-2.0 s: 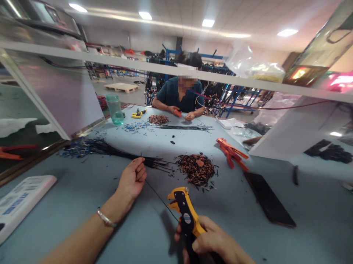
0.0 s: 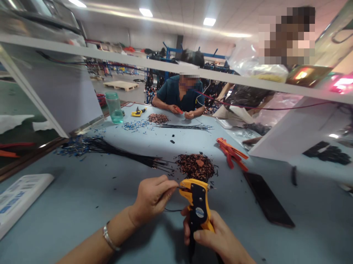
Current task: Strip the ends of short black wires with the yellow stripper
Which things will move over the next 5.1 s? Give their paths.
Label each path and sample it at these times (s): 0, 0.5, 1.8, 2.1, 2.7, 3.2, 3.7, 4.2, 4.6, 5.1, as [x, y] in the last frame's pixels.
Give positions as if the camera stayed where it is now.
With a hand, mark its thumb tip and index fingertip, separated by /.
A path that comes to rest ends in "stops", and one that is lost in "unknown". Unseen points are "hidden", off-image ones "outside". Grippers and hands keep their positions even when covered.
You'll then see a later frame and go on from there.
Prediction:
yellow and navy wire stripper: [200, 217] [199, 219] [201, 220] [202, 218] [221, 202] [184, 225] [187, 226] stops
short black wire: [165, 209] [167, 211] [168, 212] [169, 211] [163, 203] [171, 187] [187, 205] [190, 208] [178, 189] [172, 183]
left hand: [173, 187]/[179, 189] [175, 189]/[180, 192] [176, 189]/[180, 195] [176, 189]/[179, 195] [170, 181]/[173, 184] [174, 186]/[177, 189] [184, 203]/[186, 207] [186, 209]/[188, 214] [177, 191]/[179, 196] [167, 186]/[172, 183]
right hand: [192, 235]/[184, 215] [191, 236]/[184, 216] [187, 227]/[192, 238] [187, 222]/[193, 235] [206, 202]/[205, 211] [179, 235]/[184, 219] [198, 206]/[190, 204] [198, 209]/[193, 215] [214, 191]/[209, 194] [204, 200]/[196, 195]

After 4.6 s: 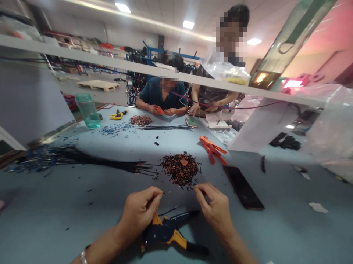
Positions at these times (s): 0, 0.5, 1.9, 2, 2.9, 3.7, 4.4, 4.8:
yellow and navy wire stripper: [171, 234] [171, 234] [171, 234] [171, 234] [169, 230] [188, 208] [185, 198] [187, 198]
short black wire: [162, 194] [154, 189] [160, 193] [161, 193] [161, 192] [149, 180] [152, 181] [153, 183]
left hand: [160, 196]/[164, 201] [149, 193]/[154, 189] [154, 199]/[161, 196] [155, 197]/[160, 195] [155, 195]/[159, 196] [145, 182]/[148, 182] [148, 184]/[151, 185] [149, 184]/[152, 186]
right hand: [197, 190]/[193, 194] [188, 201]/[181, 197] [190, 198]/[191, 210] [183, 212]/[183, 213] [179, 230]/[170, 214] [217, 245]/[186, 205] [197, 221]/[181, 209] [193, 222]/[176, 200]

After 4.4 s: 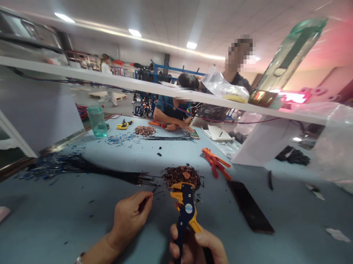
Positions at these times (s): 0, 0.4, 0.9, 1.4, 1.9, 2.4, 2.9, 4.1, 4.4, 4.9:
yellow and navy wire stripper: [188, 215] [190, 215] [185, 221] [181, 230] [182, 224] [184, 221] [182, 224] stops
short black wire: [154, 194] [155, 195] [157, 199] [160, 204] [158, 198] [167, 211] [167, 214] hidden hidden [157, 221]
left hand: [150, 196]/[153, 197] [151, 197]/[154, 198] [154, 201]/[156, 205] [157, 206]/[160, 210] [154, 202]/[157, 206] [163, 213]/[165, 221] [164, 215]/[167, 224] [177, 221]/[179, 227] [174, 220]/[178, 228] [173, 220]/[175, 228]
right hand: [200, 242]/[184, 226] [196, 242]/[178, 215] [188, 250]/[177, 222] [182, 259]/[176, 241] [187, 251]/[175, 227] [188, 246]/[176, 223] [180, 247]/[175, 238] [186, 243]/[179, 206] [187, 243]/[178, 208] [188, 239]/[179, 220]

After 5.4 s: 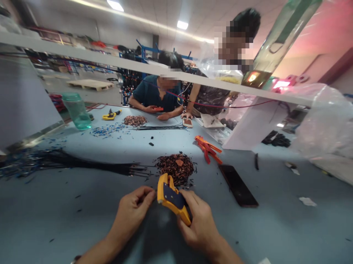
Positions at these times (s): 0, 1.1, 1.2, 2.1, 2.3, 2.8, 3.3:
yellow and navy wire stripper: [178, 205] [193, 189] [193, 189] [181, 200] [178, 205] [164, 219] [166, 218]
short black wire: [154, 192] [152, 196] [152, 196] [125, 192] [149, 190] [150, 187] [135, 191]
left hand: [155, 192]/[157, 199] [149, 185]/[149, 189] [147, 185]/[148, 190] [149, 204]/[158, 199] [147, 194]/[150, 195] [147, 191]/[152, 190] [157, 206]/[160, 207]
right hand: [182, 216]/[175, 194] [190, 198]/[185, 191] [190, 198]/[185, 191] [178, 223]/[170, 204] [177, 227]/[170, 215] [168, 236]/[162, 205] [167, 226]/[167, 205]

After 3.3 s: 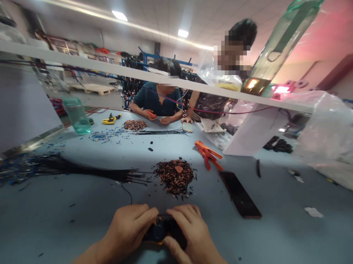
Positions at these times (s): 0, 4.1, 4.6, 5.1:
short black wire: [132, 201] [155, 203] stops
left hand: [154, 218]/[158, 218] [152, 208]/[153, 207] stops

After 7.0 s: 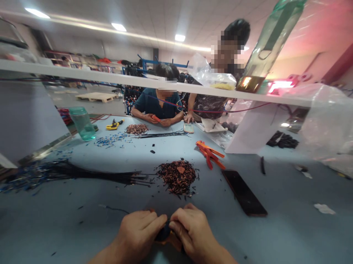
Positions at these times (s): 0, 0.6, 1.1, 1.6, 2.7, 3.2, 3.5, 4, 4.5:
yellow and navy wire stripper: [167, 234] [167, 234] [167, 234] [167, 234] [167, 233] [166, 234] [171, 230] [181, 205] [179, 208]
short black wire: [128, 213] [167, 220] [164, 216] [166, 218] [152, 201] [149, 196] [146, 192] stops
left hand: [161, 224]/[166, 220] [161, 225]/[166, 228] [157, 217]/[162, 216] [159, 220]/[164, 223] [150, 203]/[151, 204] [147, 199]/[149, 199] [143, 194]/[145, 194] stops
right hand: [172, 220]/[173, 232] [174, 222]/[180, 235] [177, 218]/[171, 210] [176, 217]/[176, 224] [177, 263]/[166, 223] [173, 260]/[163, 217] [183, 245]/[171, 222] [191, 223]/[176, 206] [186, 236]/[173, 210]

